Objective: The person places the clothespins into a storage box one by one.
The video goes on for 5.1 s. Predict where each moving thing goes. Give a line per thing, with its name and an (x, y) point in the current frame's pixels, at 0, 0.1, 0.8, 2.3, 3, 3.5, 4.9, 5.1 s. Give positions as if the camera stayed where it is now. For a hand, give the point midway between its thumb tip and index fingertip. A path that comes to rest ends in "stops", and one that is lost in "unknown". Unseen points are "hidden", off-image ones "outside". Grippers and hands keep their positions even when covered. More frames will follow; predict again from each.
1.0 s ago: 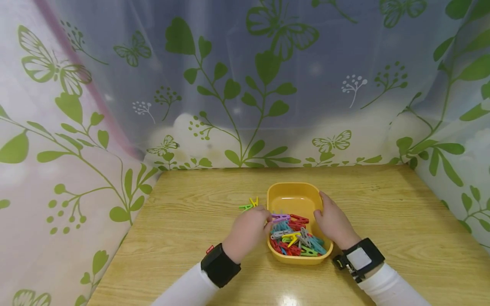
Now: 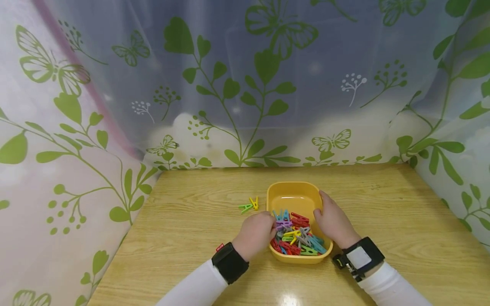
green clothespin: (246, 207) (246, 207) hidden (247, 207) (245, 206) (255, 193) (282, 214) (281, 214)
left hand: (273, 226) (273, 226) (254, 210) (242, 210) (239, 206) (249, 198) (273, 213) (273, 214)

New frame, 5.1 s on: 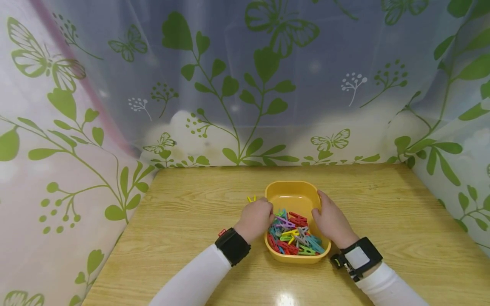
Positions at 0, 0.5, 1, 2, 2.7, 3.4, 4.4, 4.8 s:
yellow clothespin: (252, 200) (252, 200) (252, 200) (252, 200) (250, 201) (267, 194) (285, 219) (286, 218)
left hand: (271, 213) (267, 204) (254, 197) (248, 197) (244, 198) (261, 195) (276, 217) (276, 217)

